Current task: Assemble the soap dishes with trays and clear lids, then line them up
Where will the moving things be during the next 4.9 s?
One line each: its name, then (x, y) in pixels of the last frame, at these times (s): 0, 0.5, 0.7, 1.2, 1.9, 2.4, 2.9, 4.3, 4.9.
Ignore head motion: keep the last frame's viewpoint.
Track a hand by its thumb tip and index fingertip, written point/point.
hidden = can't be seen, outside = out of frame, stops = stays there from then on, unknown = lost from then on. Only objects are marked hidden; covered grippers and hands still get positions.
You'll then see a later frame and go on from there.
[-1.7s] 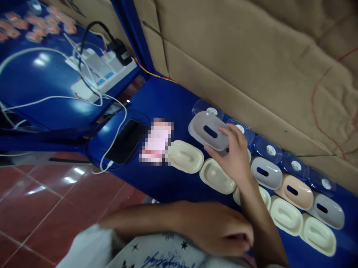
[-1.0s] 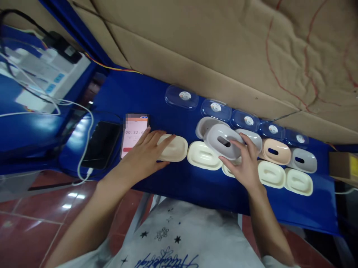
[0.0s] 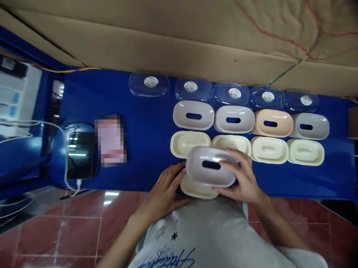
grey slotted soap tray: (211, 166) (205, 183) (203, 182) (204, 177) stops
clear lid with sticker: (149, 85) (149, 85) (149, 85) (149, 85) (148, 89) (210, 177) (202, 175) (203, 179) (203, 176)
left hand: (191, 196)/(189, 169) (190, 186)/(193, 166) (192, 188)/(195, 168) (198, 190)/(195, 164) (197, 194)/(195, 163) (197, 189)/(183, 155) (198, 188)/(189, 159) (200, 197)/(198, 167) (199, 191)/(205, 166)
right hand: (212, 184)/(218, 162) (210, 198)/(210, 180) (209, 195)/(207, 179) (195, 144)/(184, 125) (150, 104)/(146, 80) (217, 188)/(217, 176) (212, 185)/(204, 174) (207, 191)/(200, 184) (207, 191)/(198, 179)

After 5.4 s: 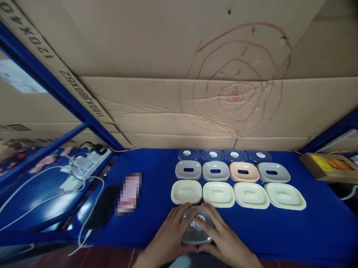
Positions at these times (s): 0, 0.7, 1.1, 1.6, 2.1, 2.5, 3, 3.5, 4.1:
grey slotted soap tray: (196, 226) (167, 179) (162, 159) (158, 158) stops
clear lid with sticker: (196, 224) (167, 178) (162, 157) (158, 156) stops
grey slotted soap tray: (189, 170) (189, 170) (189, 170) (189, 170) (187, 169) (188, 164) (187, 178) (184, 184) (185, 193)
left hand: (195, 253)/(198, 210) (167, 191)/(165, 166) (162, 165)/(160, 148) (191, 191)/(193, 177) (186, 214)/(192, 189) (183, 201)/(188, 184) (182, 196)/(179, 164) (182, 199)/(184, 169) (178, 208)/(185, 180)
right hand: (202, 249)/(194, 221) (206, 233)/(205, 207) (205, 234)/(199, 213) (206, 228)/(199, 215) (191, 182)/(188, 164) (191, 175)/(189, 158) (192, 190)/(187, 171) (191, 196)/(183, 176) (185, 174)/(184, 163)

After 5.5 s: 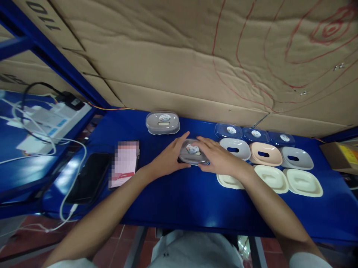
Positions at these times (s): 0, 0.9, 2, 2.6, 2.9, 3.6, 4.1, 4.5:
grey slotted soap tray: (194, 154) (192, 131) (192, 125) stops
clear lid with sticker: (194, 150) (192, 128) (192, 122) stops
grey slotted soap tray: (234, 150) (234, 150) (234, 150) (228, 153) (225, 153) (210, 166) (207, 168) (207, 168)
cream soap dish base: (230, 180) (230, 180) (230, 175) (207, 174) (205, 172) (196, 173) (204, 181) (206, 181)
left hand: (190, 166)/(189, 132) (174, 135)/(163, 122) (206, 198)/(217, 173) (197, 185)/(206, 162) (191, 181)/(205, 159) (194, 179)/(200, 144) (194, 181)/(203, 152) (194, 184)/(205, 154)
right hand: (201, 165)/(192, 145) (192, 154)/(187, 143) (219, 191)/(211, 189) (229, 169)/(223, 155) (227, 167)/(229, 149) (217, 180)/(215, 164) (215, 182)/(212, 164) (216, 183)/(213, 166)

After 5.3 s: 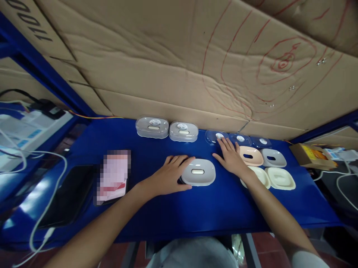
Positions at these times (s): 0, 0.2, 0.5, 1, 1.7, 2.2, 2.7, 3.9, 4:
grey slotted soap tray: (198, 172) (198, 172) (198, 171) (197, 171) (198, 172) (199, 171) (198, 171) (212, 137) (212, 137)
clear lid with sticker: (217, 138) (215, 152) (216, 152) (200, 168) (200, 169) (199, 169) (199, 169) (212, 134) (212, 134)
left hand: (190, 186)/(197, 159) (188, 187)/(195, 159) (188, 184)/(194, 154) (189, 183)/(192, 148) (190, 184)/(194, 153) (191, 183)/(195, 153) (192, 183)/(194, 153) (189, 177)/(197, 158) (189, 177)/(197, 159)
right hand: (214, 154)/(216, 140) (214, 161)/(220, 145) (216, 162)/(220, 147) (204, 184)/(202, 165) (204, 185)/(201, 166) (203, 185)/(199, 165) (202, 184)/(198, 163) (235, 157)/(232, 146) (248, 171)/(244, 163)

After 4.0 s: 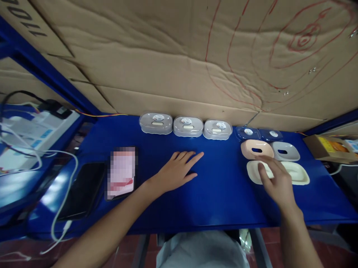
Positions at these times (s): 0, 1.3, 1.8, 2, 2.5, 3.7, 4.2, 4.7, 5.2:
peach slotted soap tray: (257, 150) (240, 152) (234, 154) (234, 150) (216, 165) (213, 166) stops
cream soap dish base: (259, 172) (220, 167) (219, 167) (219, 166) (204, 169) hidden hidden hidden hidden
left hand: (195, 172)/(203, 154) (197, 188)/(204, 157) (194, 182)/(205, 158) (195, 182)/(204, 156) (198, 179)/(204, 153) (199, 180)/(205, 157) (198, 177)/(204, 156) (197, 175)/(204, 159) (197, 181)/(206, 164)
right hand: (258, 166)/(253, 157) (233, 166)/(233, 147) (235, 167)/(235, 150) (233, 165)/(237, 148) (220, 181)/(218, 161) (218, 185)/(214, 163) (216, 183)/(213, 161) (216, 182)/(213, 160) (234, 154)/(236, 138)

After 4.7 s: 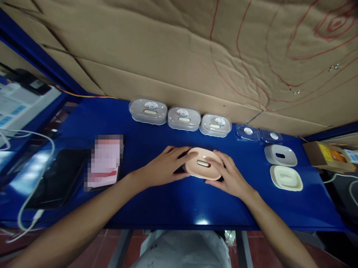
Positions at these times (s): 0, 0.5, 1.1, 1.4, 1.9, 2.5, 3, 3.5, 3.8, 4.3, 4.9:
peach slotted soap tray: (204, 164) (204, 167) (203, 167) (203, 167) (203, 167) (203, 167) (203, 167) (193, 156) (185, 152) (161, 137) (159, 135)
clear lid with sticker: (247, 132) (247, 132) (234, 154) (233, 161) (222, 163) (205, 165) (204, 165) (193, 153) (185, 150) (161, 134) (158, 132)
cream soap dish base: (286, 178) (286, 178) (286, 178) (286, 178) (286, 178) (286, 178) (286, 178) (286, 178) (286, 178) (286, 178) (272, 178)
left hand: (187, 173)/(197, 156) (187, 178)/(199, 162) (187, 176)/(198, 163) (188, 175)/(198, 159) (190, 176)/(197, 150) (192, 177)/(197, 150) (191, 178)/(200, 156) (183, 168)/(192, 148) (189, 169)/(189, 153) (174, 141)/(168, 130) (185, 156)/(188, 146)
right hand: (207, 181)/(206, 159) (229, 154)/(234, 137) (232, 156)/(237, 140) (232, 171)/(233, 150) (219, 178)/(223, 153) (201, 181)/(207, 156) (200, 181)/(206, 156) (209, 171)/(209, 157) (219, 169)/(213, 153) (286, 153)/(284, 149) (267, 162)/(265, 166)

